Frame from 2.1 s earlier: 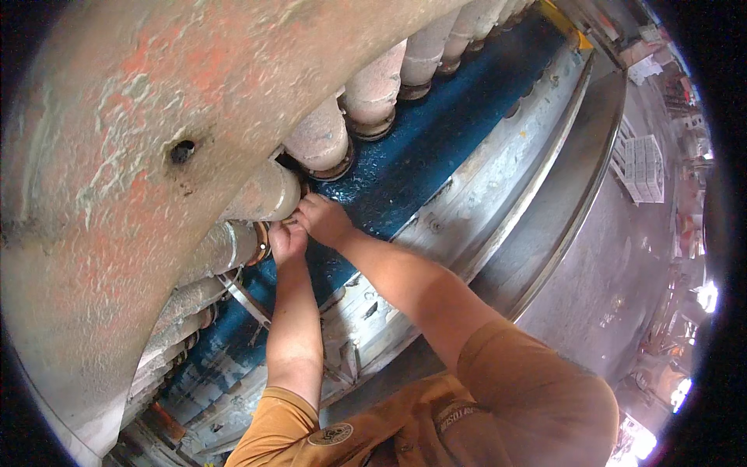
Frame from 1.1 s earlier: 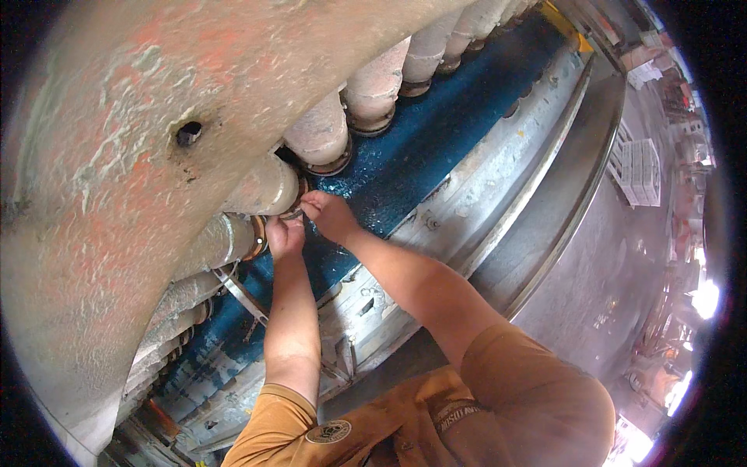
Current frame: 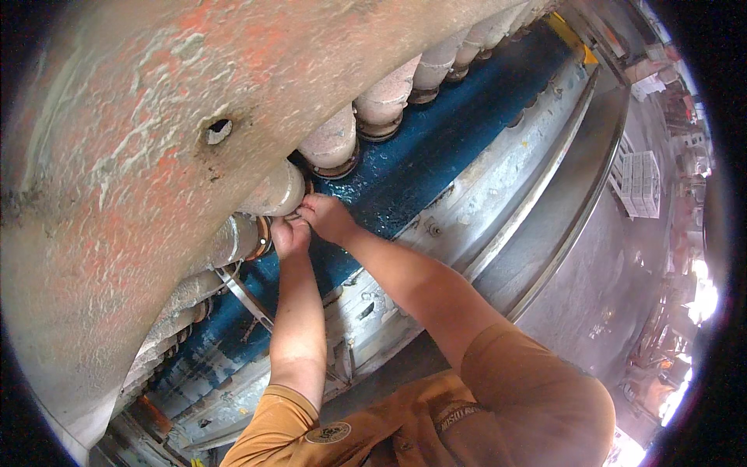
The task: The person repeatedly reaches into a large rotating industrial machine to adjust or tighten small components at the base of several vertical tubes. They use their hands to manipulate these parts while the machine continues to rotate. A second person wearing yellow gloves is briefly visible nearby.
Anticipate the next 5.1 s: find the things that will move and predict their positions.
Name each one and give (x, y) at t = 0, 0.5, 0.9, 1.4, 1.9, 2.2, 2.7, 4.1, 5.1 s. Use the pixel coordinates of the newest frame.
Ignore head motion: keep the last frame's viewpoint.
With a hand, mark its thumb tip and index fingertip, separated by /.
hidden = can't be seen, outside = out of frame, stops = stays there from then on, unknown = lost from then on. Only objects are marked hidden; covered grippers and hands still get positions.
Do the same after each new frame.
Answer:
left hand: (279, 204)/(282, 192) (278, 205)/(283, 195) (279, 207)/(285, 195) (277, 205)/(283, 193) (277, 206)/(284, 193) (279, 205)/(284, 193) (277, 203)/(281, 189) (257, 332)/(252, 325) (321, 240)/(322, 240)
right hand: (302, 209)/(300, 204) (297, 216)/(299, 212) (302, 216)/(300, 210) (301, 213)/(305, 210) (301, 217)/(300, 212) (300, 218)/(300, 215) (318, 195)/(325, 185) (303, 205)/(303, 194) (298, 207)/(298, 193)

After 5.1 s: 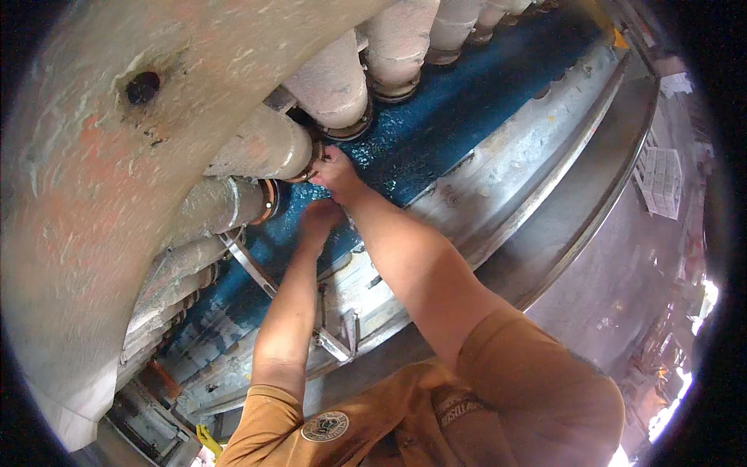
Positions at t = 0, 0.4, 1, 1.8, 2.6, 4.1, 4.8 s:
small silver wrench: hidden hidden (340, 200) (317, 179) (368, 192) (311, 178) (313, 177)
left hand: (332, 205)/(333, 204) (292, 175)/(303, 170) (296, 172)/(300, 162) (298, 173)/(298, 165) (298, 171)/(296, 162) (301, 173)/(299, 162) (303, 171)/(304, 161)
right hand: (309, 170)/(310, 156) (312, 158)/(311, 155) (349, 216)/(355, 204) (323, 184)/(328, 180) (373, 195)/(383, 196) (310, 174)/(325, 168) (317, 184)/(320, 179)

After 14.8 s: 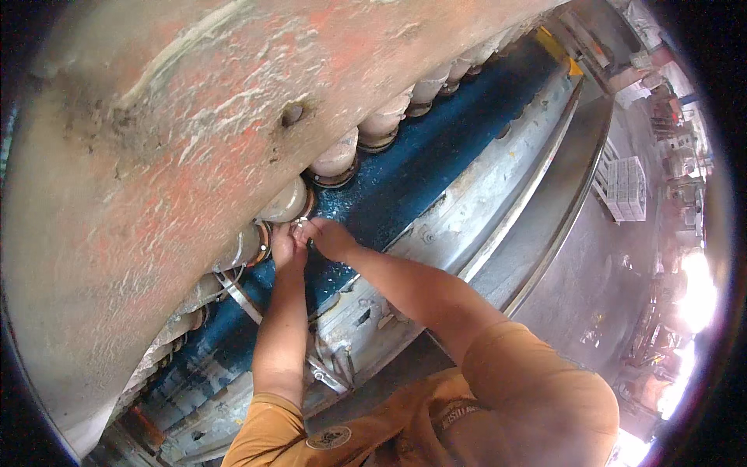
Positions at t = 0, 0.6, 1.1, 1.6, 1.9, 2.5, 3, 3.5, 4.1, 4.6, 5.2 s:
right hand: (307, 226)/(307, 232) (296, 233)/(297, 229) (307, 224)/(313, 224) (305, 224)/(307, 224) (305, 235)/(303, 227) (307, 222)/(319, 223) (308, 225)/(318, 224) (298, 234)/(303, 230) (311, 219)/(315, 217) (302, 235)/(302, 232) (304, 219)/(316, 216)

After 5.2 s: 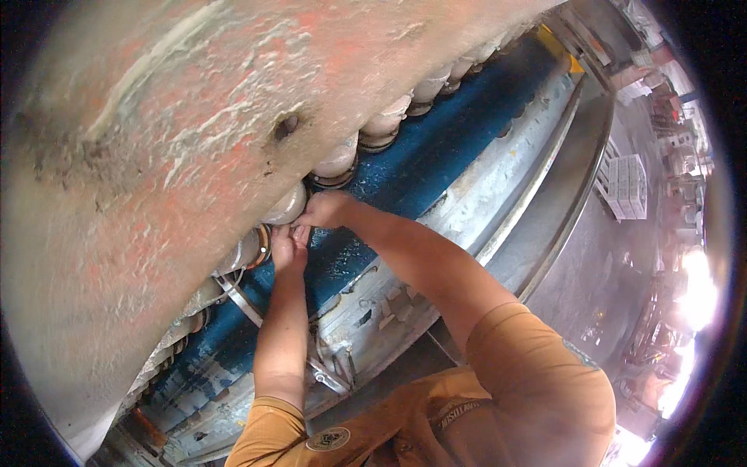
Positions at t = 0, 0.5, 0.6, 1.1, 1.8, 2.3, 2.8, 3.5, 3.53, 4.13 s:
left hand: (288, 218)/(283, 209) (288, 219)/(289, 211) (288, 220)/(288, 212) (288, 218)/(285, 209) (288, 219)/(284, 208) (284, 221)/(283, 212) (288, 223)/(291, 214) (283, 226)/(290, 221) (283, 228)/(294, 225) (285, 222)/(289, 217)
right hand: (300, 222)/(312, 218) (297, 238)/(299, 233) (300, 241)/(302, 238) (303, 220)/(313, 220) (303, 229)/(312, 224) (298, 225)/(318, 223) (313, 233)/(315, 237) (301, 230)/(307, 226) (298, 227)/(308, 229) (327, 234)/(318, 232)

